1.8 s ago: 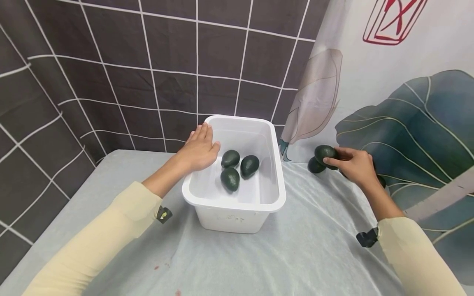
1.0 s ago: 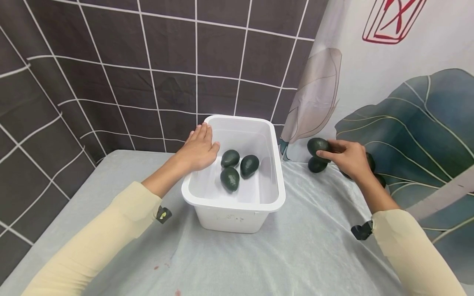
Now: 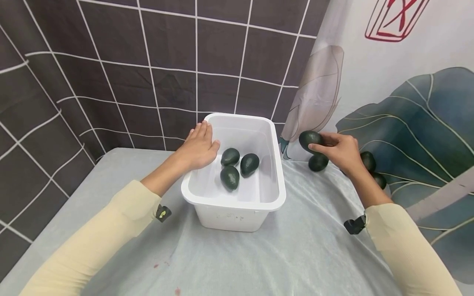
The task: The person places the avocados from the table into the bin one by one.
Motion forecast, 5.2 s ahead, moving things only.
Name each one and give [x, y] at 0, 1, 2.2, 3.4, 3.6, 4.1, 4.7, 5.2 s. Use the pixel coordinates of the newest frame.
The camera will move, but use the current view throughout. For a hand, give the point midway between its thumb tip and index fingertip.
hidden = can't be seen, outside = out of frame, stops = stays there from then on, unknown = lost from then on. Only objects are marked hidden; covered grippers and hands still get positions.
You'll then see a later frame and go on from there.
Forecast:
dark green avocado: [311, 141] [305, 135] [296, 124] [280, 115] [277, 115] [270, 114] [261, 116] [239, 176]
right hand: [318, 140] [313, 132] [302, 121] [286, 113] [284, 112] [276, 111] [266, 113] [261, 117]

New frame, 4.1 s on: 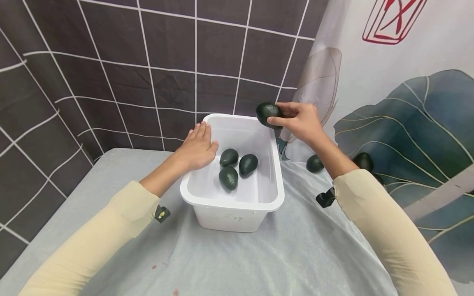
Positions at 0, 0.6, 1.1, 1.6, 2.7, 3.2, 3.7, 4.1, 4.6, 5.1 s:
dark green avocado: [269, 114] [260, 116] [238, 177] stops
right hand: [275, 112] [265, 114] [260, 118] [268, 119] [280, 125] [282, 129] [284, 132] [286, 136] [288, 141] [294, 143]

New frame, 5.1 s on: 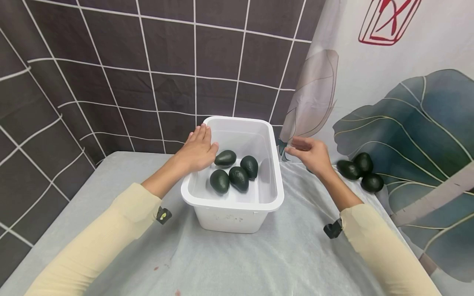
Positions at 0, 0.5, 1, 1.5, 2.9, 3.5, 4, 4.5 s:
dark green avocado: [311, 166] [311, 166] [311, 166] [311, 166] [320, 162] stops
right hand: [293, 144] [301, 146] [310, 145] [320, 146] [327, 160] [327, 163] [331, 163] [327, 161]

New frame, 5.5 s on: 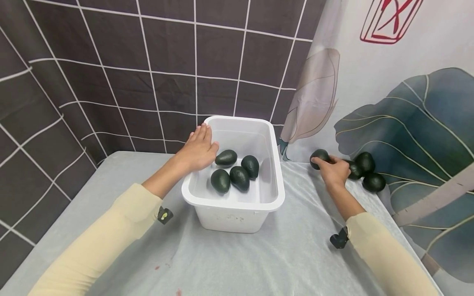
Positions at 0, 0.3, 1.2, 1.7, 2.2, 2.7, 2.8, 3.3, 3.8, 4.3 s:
dark green avocado: [320, 159] [319, 158] [314, 154] [313, 148] [312, 143] [307, 139] [306, 139] [299, 133] [296, 129] [293, 124]
right hand: [326, 156] [325, 155] [319, 151] [319, 146] [318, 141] [312, 136] [310, 136] [304, 131] [300, 126] [297, 122]

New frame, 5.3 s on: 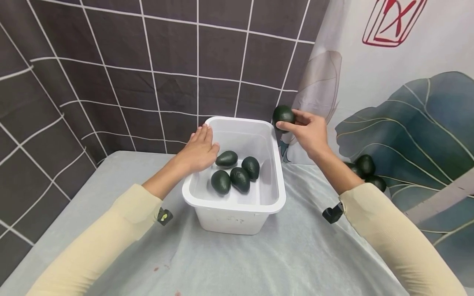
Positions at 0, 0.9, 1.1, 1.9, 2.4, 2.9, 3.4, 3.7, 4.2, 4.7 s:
dark green avocado: [284, 118] [273, 119] [270, 119] [260, 122] [252, 138] [247, 181] stops
right hand: [287, 116] [276, 117] [272, 117] [263, 120] [260, 124] [266, 120] [274, 120] [277, 124] [280, 127] [284, 131]

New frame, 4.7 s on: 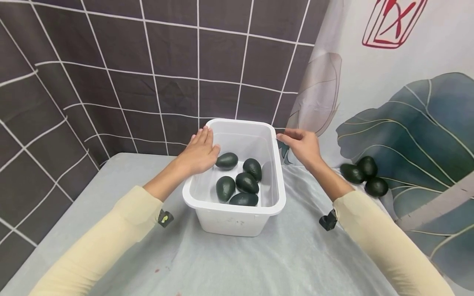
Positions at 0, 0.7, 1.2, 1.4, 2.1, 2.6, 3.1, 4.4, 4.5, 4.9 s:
right hand: [284, 133] [291, 141] [298, 146] [299, 146] [310, 148] [316, 150] [324, 152] [368, 161] [373, 162] [387, 167]

